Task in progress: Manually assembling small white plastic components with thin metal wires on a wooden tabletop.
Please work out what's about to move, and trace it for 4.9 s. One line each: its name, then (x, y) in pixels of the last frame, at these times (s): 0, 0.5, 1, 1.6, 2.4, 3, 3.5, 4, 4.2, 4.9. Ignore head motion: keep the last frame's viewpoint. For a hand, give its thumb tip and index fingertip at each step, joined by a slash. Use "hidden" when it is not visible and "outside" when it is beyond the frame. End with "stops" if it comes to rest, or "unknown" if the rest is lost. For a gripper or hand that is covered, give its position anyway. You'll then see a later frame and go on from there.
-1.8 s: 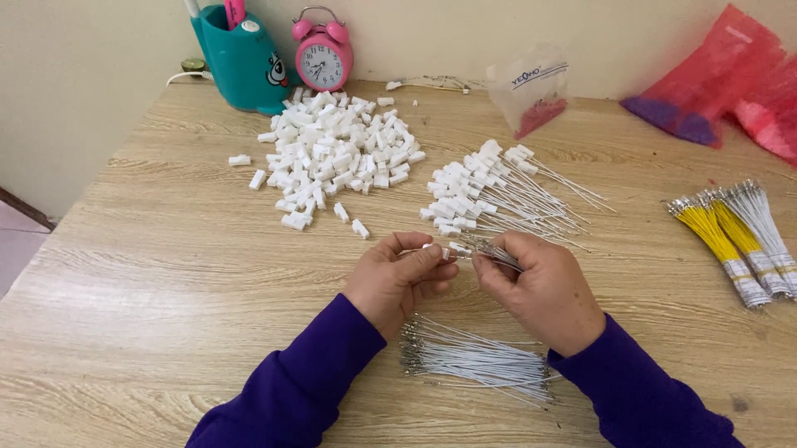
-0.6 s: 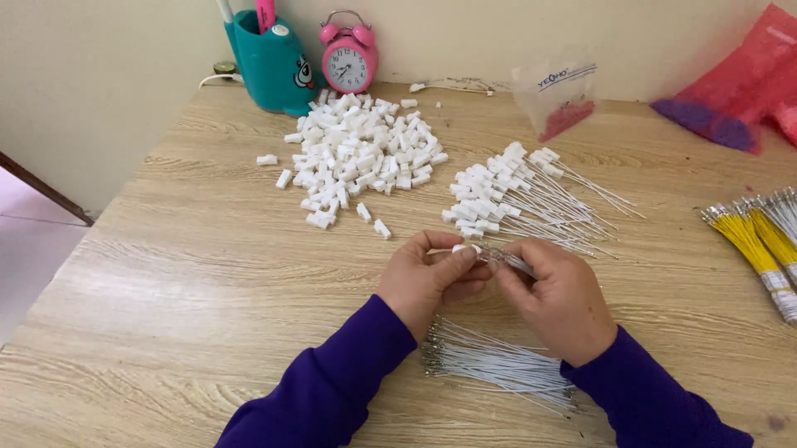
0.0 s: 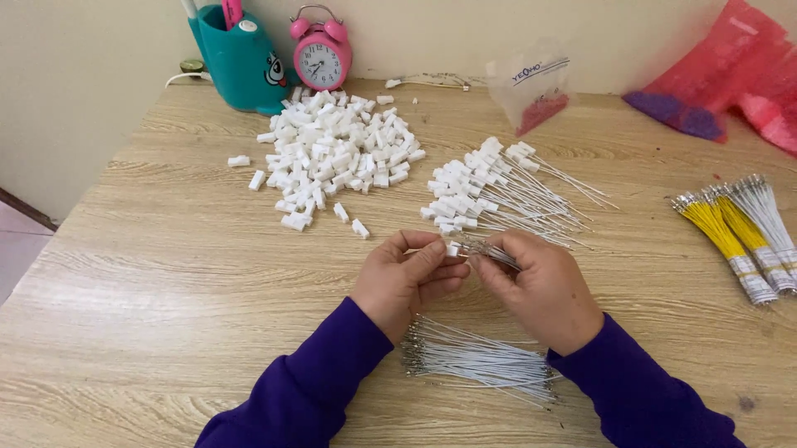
small white plastic connector: (360, 229) (360, 229) (360, 229) (360, 229) hidden hidden (445, 255) (448, 255) (452, 256) (455, 261)
left hand: (441, 242)/(437, 241) (441, 244)/(435, 243) (443, 246)/(438, 242) (445, 247)/(438, 230) (453, 254)/(458, 243) (449, 259)/(456, 255) (440, 262)/(446, 247) (440, 260)/(448, 247) (444, 259)/(450, 247) (445, 260)/(450, 256)
right hand: (476, 256)/(476, 252) (477, 259)/(474, 254) (480, 261)/(477, 255) (478, 257)/(474, 250) (480, 253)/(482, 268) (473, 261)/(472, 261) (489, 257)/(488, 267) (495, 256)/(491, 257) (486, 262)/(484, 262) (475, 268)/(466, 260)

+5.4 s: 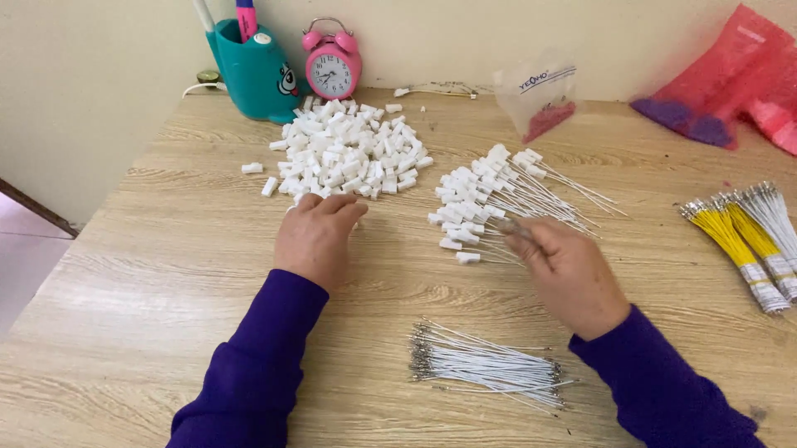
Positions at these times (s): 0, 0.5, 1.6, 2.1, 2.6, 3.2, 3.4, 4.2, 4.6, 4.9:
bunch of thin white metal-tipped wires: (519, 231) (511, 237) (510, 256) (512, 256) (503, 259) (505, 263) (507, 259) (504, 244) (541, 212) (506, 233)
small white plastic connector: hidden hidden (446, 254) (453, 262) (458, 266) (464, 270) (464, 269) (464, 257) stops
left hand: (351, 224)/(362, 214) (422, 246)/(434, 231) (445, 263)/(453, 240) (446, 266)/(453, 252) (451, 272)/(456, 258) (451, 271)/(457, 258) (452, 271)/(460, 262) (337, 227)/(319, 220) (326, 233)/(327, 224) (440, 241)/(443, 235)
right hand: (512, 235)/(502, 239) (504, 243)/(500, 262) (490, 263)/(485, 264) (494, 265)/(492, 268) (489, 271)/(491, 273) (486, 276)/(486, 271) (488, 270)/(504, 283) (497, 257)/(493, 260) (535, 225)/(521, 209) (504, 247)/(511, 265)

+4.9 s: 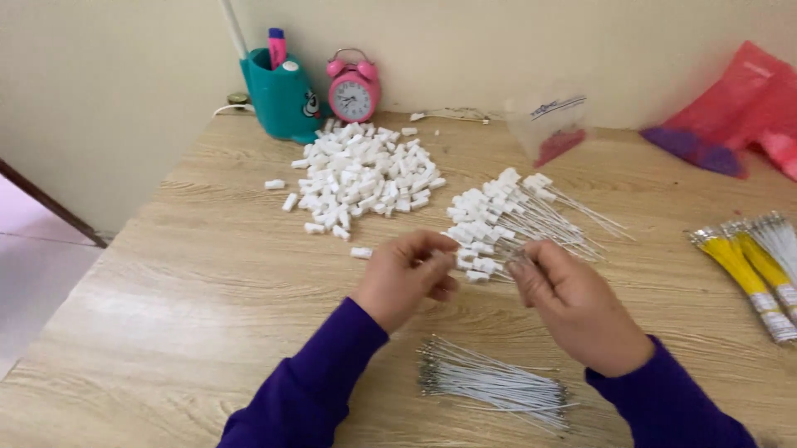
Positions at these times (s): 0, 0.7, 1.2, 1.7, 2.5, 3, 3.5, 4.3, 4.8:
bunch of thin white metal-tipped wires: (518, 254) (515, 267) (522, 275) (509, 274) (520, 277) (518, 275) (516, 276) (510, 280) (541, 249)
small white plastic connector: hidden (474, 294) (463, 274) (481, 283) (455, 264) (464, 267) (469, 272) (478, 278) (479, 280)
left hand: (454, 259)/(456, 254) (477, 274)/(477, 279) (455, 270)/(467, 259) (478, 287)/(489, 270) (460, 267)/(456, 248) (451, 261)/(458, 256) (457, 265)/(460, 260) (470, 272)/(470, 266) (371, 258)/(372, 248)
right hand: (515, 267)/(522, 285) (503, 269)/(501, 291) (500, 280)/(500, 291) (492, 274)/(482, 278) (502, 285)/(500, 288) (505, 281)/(510, 285) (500, 282)/(504, 286) (496, 286)/(495, 287) (531, 252)/(523, 253)

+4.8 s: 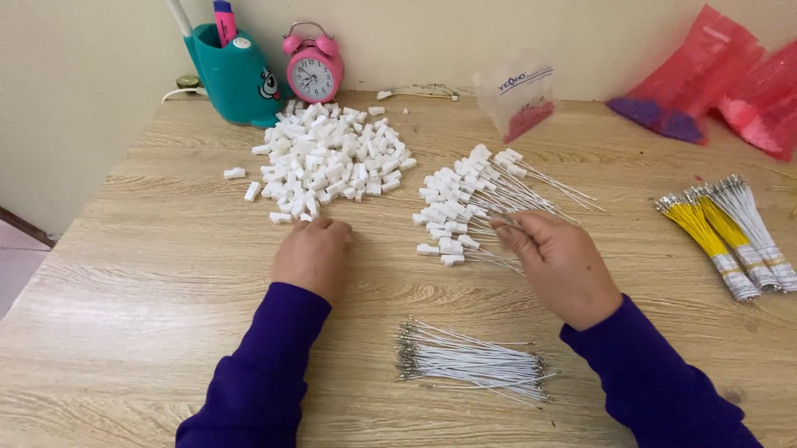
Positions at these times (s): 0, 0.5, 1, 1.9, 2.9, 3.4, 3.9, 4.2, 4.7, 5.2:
bunch of thin white metal-tipped wires: (512, 224) (472, 259) (496, 252) (500, 255) (497, 256) (495, 259) (491, 261) (486, 261) (474, 266) (476, 264)
small white plastic connector: hidden hidden hidden (434, 255) (439, 254) (431, 246) (434, 253) (444, 259) (450, 261) (453, 263)
left hand: (343, 244)/(344, 234) (451, 262)/(452, 254) (447, 260)/(448, 265) (434, 259)/(445, 247) (440, 262)/(442, 244) (429, 250)/(427, 234) (426, 244)/(428, 243) (432, 248)/(433, 250) (442, 257)/(438, 259) (451, 258)/(441, 255)
right hand: (502, 227)/(495, 229) (468, 262)/(478, 287) (471, 259)/(469, 262) (476, 265)/(477, 264) (478, 265)/(479, 272) (471, 268)/(470, 269) (470, 268)/(473, 266) (473, 267)/(473, 267) (465, 275)/(462, 267) (463, 271)/(456, 258)

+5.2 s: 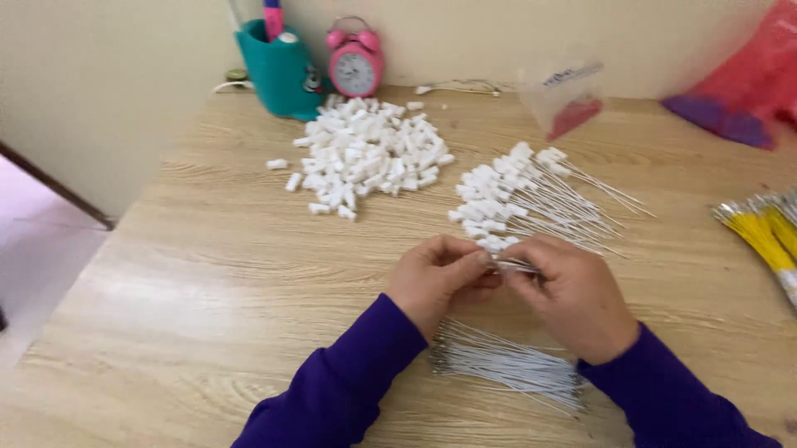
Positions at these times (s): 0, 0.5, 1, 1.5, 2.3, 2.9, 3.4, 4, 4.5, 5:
bunch of thin white metal-tipped wires: (516, 265) (577, 215) (539, 249) (539, 258) (542, 255) (535, 261) (535, 264) (536, 261) (527, 260) (550, 227)
left hand: (489, 258)/(478, 253) (349, 215)/(355, 210) (468, 243)/(476, 233) (488, 261)/(493, 253) (469, 251)/(482, 246) (473, 250)/(488, 249) (475, 254)/(486, 251) (478, 256)/(488, 252) (475, 240)/(479, 231) (386, 221)/(397, 214)
right hand: (502, 271)/(495, 258) (567, 218)/(553, 213) (526, 253)/(519, 257) (517, 260)/(510, 264) (521, 264)/(520, 260) (518, 265)/(514, 262) (517, 267)/(512, 261) (518, 266)/(512, 260) (512, 264)/(506, 265) (545, 231)/(531, 229)

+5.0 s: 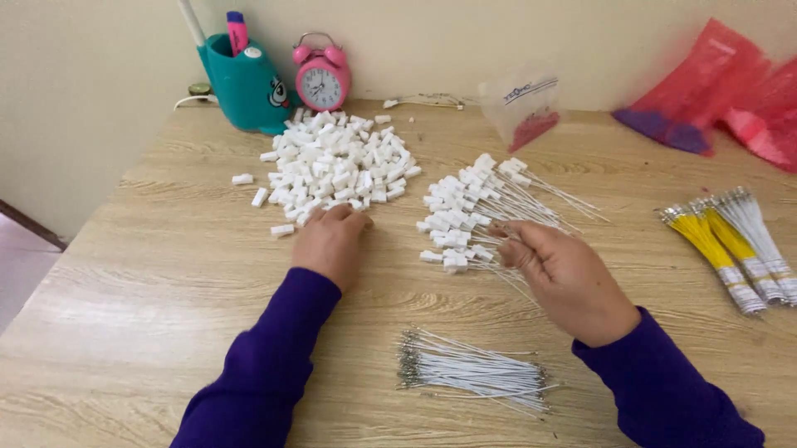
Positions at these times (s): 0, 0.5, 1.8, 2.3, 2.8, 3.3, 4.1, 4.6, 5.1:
bunch of thin white metal-tipped wires: (511, 234) (492, 265) (509, 255) (509, 256) (505, 257) (497, 264) (500, 231) (501, 245) (504, 261)
left hand: (356, 232)/(367, 225) (468, 265)/(469, 259) (452, 261)/(455, 258) (436, 255)/(453, 249) (439, 254)/(454, 251) (446, 257)/(457, 254) (299, 223)/(292, 216) (402, 244)/(416, 233) (457, 264)/(459, 263)
right hand: (505, 238)/(494, 236) (481, 271)/(480, 275) (485, 254)/(481, 260) (482, 264)/(483, 267) (484, 265)/(483, 260) (477, 270)/(474, 264) (502, 242)/(490, 233) (493, 253)/(491, 258) (480, 263)/(476, 265)

